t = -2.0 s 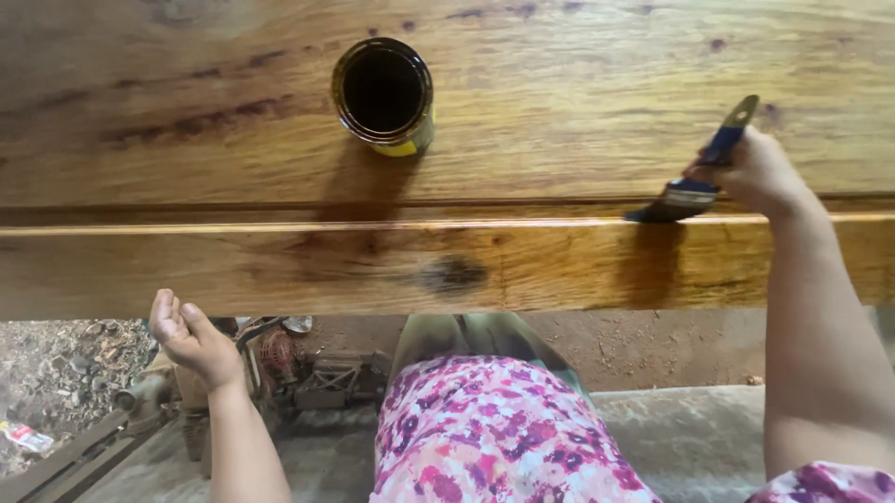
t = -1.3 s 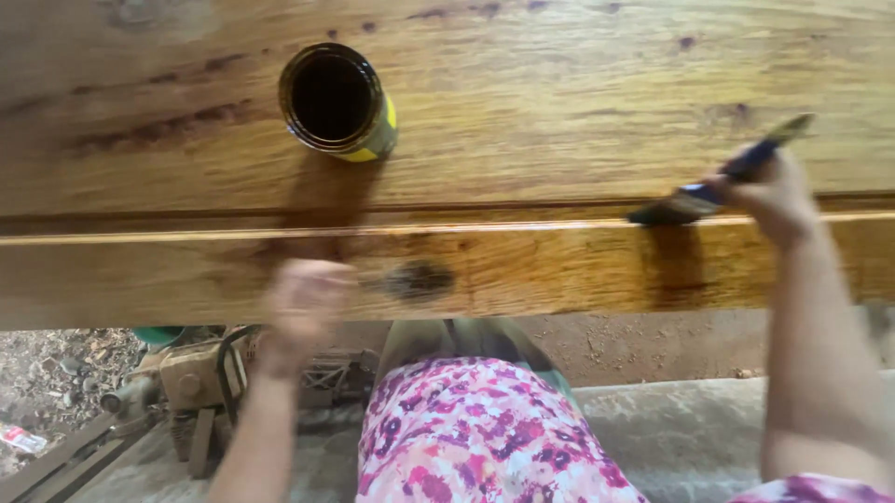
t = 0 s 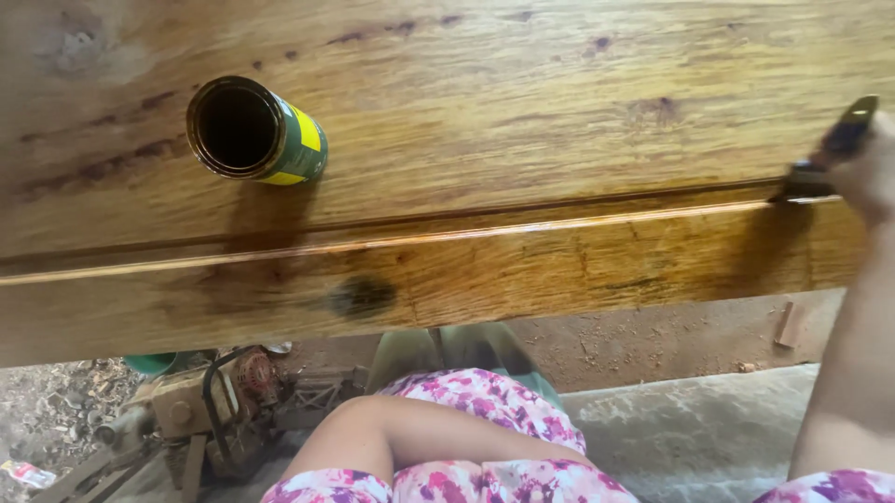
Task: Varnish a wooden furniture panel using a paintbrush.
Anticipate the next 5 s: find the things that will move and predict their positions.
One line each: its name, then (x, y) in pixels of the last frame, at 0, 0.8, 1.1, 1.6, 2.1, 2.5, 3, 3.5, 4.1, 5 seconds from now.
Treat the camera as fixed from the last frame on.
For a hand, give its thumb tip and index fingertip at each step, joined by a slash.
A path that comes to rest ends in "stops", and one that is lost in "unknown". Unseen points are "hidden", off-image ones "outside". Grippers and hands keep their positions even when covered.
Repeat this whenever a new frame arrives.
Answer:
blue-handled paintbrush: (828, 154) (705, 175) (662, 185) (347, 107) (276, 88) (256, 114) (274, 115) (278, 104) (374, 108) (338, 134)
left hand: (535, 441)/(550, 442) (550, 475)/(568, 474) outside/(615, 502) (424, 497)/(452, 484) (138, 349)/(129, 341) (151, 342)/(141, 326) (158, 342)/(149, 325) (188, 338)/(173, 300) (182, 342)/(165, 304) (179, 340)/(167, 302)
right hand: (801, 152)/(817, 150) (694, 171)/(705, 163) (658, 186)/(668, 175) (332, 99)/(359, 73) (273, 89)/(278, 68) (257, 115)/(257, 103) (268, 125)/(275, 114) (277, 103)/(284, 96) (387, 114)/(391, 103) (335, 143)/(393, 138)

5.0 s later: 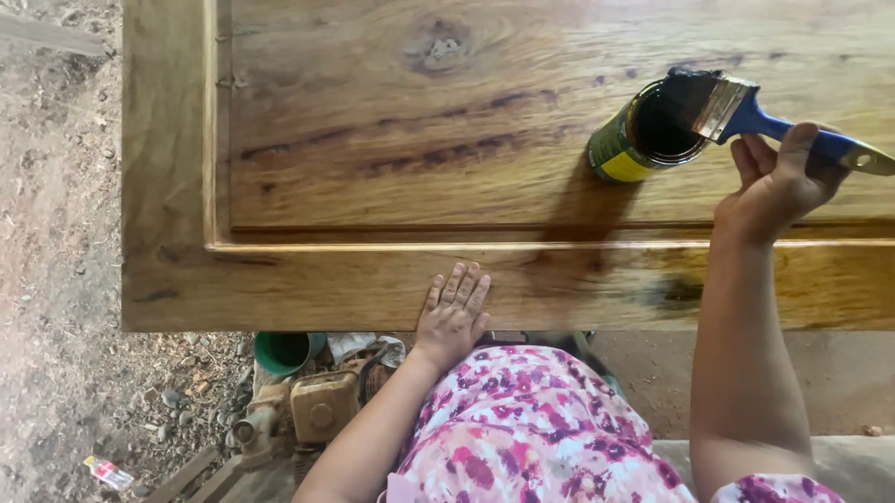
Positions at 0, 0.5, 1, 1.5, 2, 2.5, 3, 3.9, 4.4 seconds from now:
blue-handled paintbrush: (772, 126) (736, 159) (801, 185) (696, 284) (559, 306) (751, 333) (430, 292) (511, 239) (823, 244)
left hand: (485, 316)/(484, 277) (486, 318)/(484, 278) (406, 292)/(375, 264) (434, 288)/(408, 257) (411, 292)/(396, 259) (318, 289)/(301, 256) (174, 298)/(123, 294) (273, 295)/(238, 270) (265, 290)/(231, 268)
right hand: (810, 129)/(833, 131) (778, 180)/(754, 170) (806, 194)/(787, 197) (731, 278)/(717, 278) (568, 301)/(580, 294) (739, 323)/(764, 327) (438, 296)/(437, 291) (517, 240)/(521, 230) (834, 248)/(833, 248)

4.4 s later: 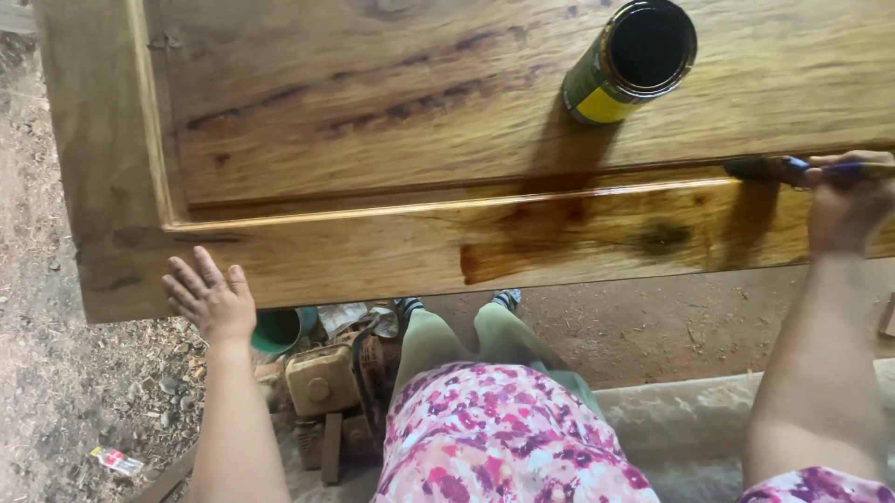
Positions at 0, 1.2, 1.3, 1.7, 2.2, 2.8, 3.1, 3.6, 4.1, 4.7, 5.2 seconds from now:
blue-handled paintbrush: (808, 170) (754, 153) (711, 155) (504, 165) (470, 161) (349, 206) (265, 210) (550, 156) (216, 177) (506, 137) (232, 218)
left hand: (235, 265)/(196, 245) (239, 262)/(199, 243) (240, 261)/(200, 242) (239, 262)/(200, 244) (240, 266)/(203, 246) (244, 267)/(205, 244) (219, 270)/(179, 248) (119, 284)/(75, 272) stops
right hand: (820, 173)/(819, 173) (753, 153)/(756, 144) (705, 157)/(707, 146) (496, 165)/(499, 153) (468, 157)/(474, 144) (367, 206)/(342, 201) (278, 206)/(271, 203) (543, 149)/(556, 148) (216, 178)/(217, 161) (491, 144)/(502, 128) (229, 217)/(237, 201)

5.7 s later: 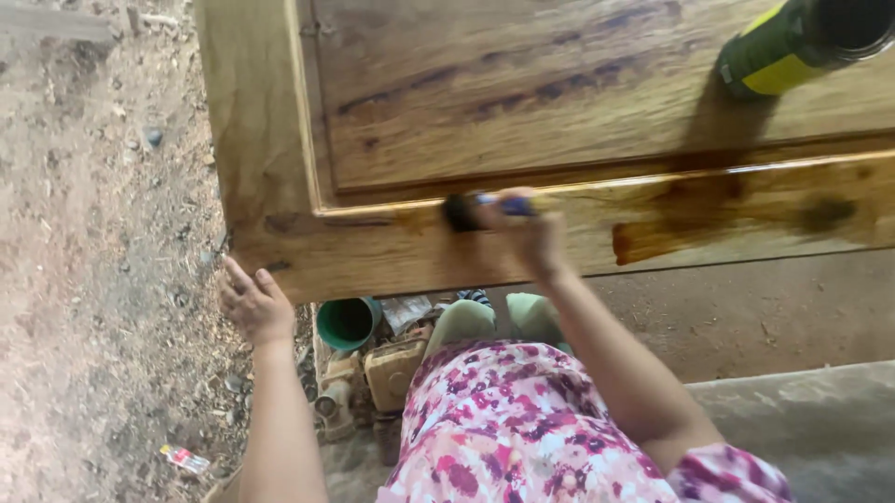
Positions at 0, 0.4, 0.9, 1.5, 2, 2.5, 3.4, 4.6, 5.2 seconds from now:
blue-handled paintbrush: (496, 207) (771, 207) (445, 287) (748, 241) (578, 274) (718, 257) outside (781, 311) outside
left hand: (261, 271)/(223, 257) (259, 271)/(220, 259) (258, 271)/(221, 258) (257, 273)/(220, 259) (259, 272)/(223, 257) (256, 271)/(219, 258) (306, 343)/(283, 350) (450, 355)/(439, 351) (437, 386)/(431, 380)
right hand: (501, 203)/(503, 202) (746, 196)/(753, 203) (443, 291)/(443, 282) (735, 243)/(738, 243) (593, 277)/(581, 281) (712, 258)/(714, 261) outside (773, 308)/(781, 305) outside

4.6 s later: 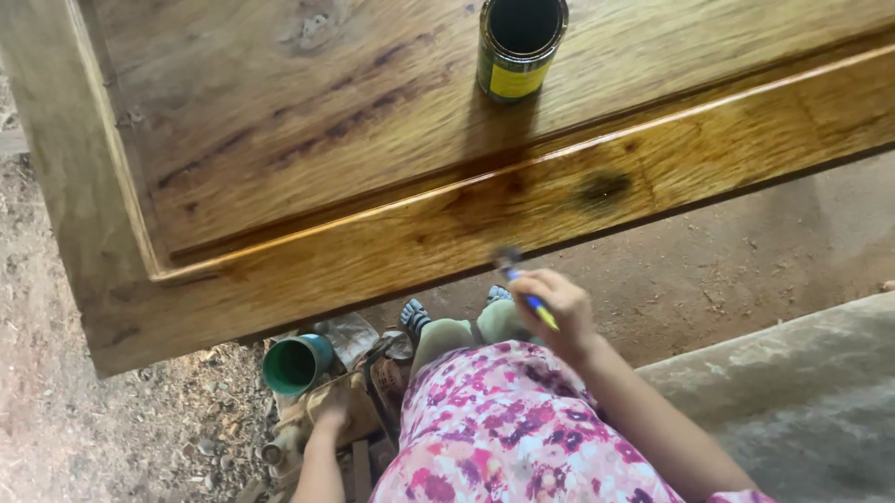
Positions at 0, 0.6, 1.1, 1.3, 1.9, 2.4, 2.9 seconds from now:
blue-handled paintbrush: (523, 289) (756, 179) (472, 230) (620, 177) (430, 245) (428, 263) (371, 272)
left hand: (348, 382)/(344, 380) (339, 415)/(340, 410) (357, 375)/(353, 378) (350, 384)/(349, 388) (426, 368)/(430, 361) (449, 257)/(429, 246) (377, 262)/(369, 263)
right hand: (518, 288)/(519, 284) (736, 178)/(738, 170) (476, 223)/(471, 223) (615, 166)/(619, 174) (431, 255)/(427, 243) (503, 181)/(510, 164) (527, 90)/(572, 9)

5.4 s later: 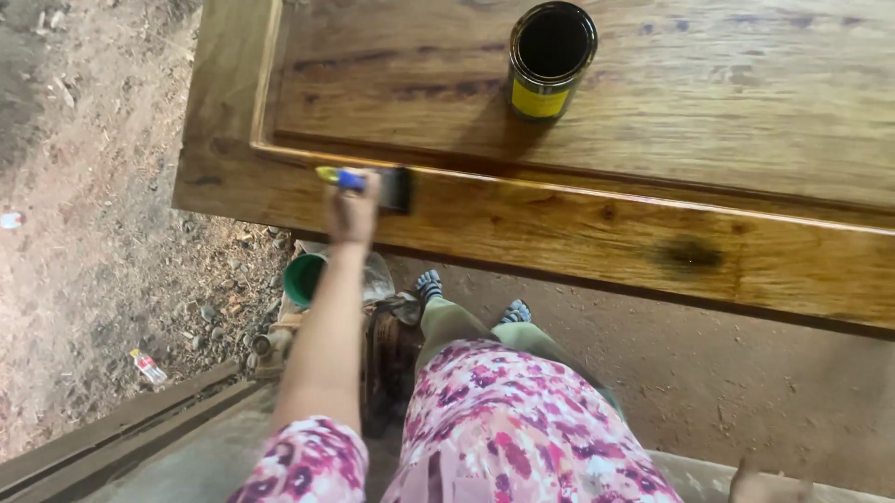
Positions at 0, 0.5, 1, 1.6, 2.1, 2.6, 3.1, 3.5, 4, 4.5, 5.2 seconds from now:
blue-handled paintbrush: (364, 183) (427, 179) (542, 206) (444, 243) (431, 251) (469, 26) (523, 27) (498, 37) (341, 28) (248, 17) outside
green and yellow varnish can: (548, 60) (548, 60) (548, 60) (548, 60) (548, 60) (548, 60) (548, 60) (548, 60) (343, 54) (262, 46) (262, 46)
left hand: (377, 173)/(378, 181) (436, 165)/(431, 175) (544, 199)/(544, 204) (469, 233)/(462, 232) (445, 245)/(440, 247) (478, 25)/(486, 31) (538, 35)/(523, 22) (507, 45)/(498, 25) (353, 33)/(342, 20) (259, 15)/(246, 7) outside

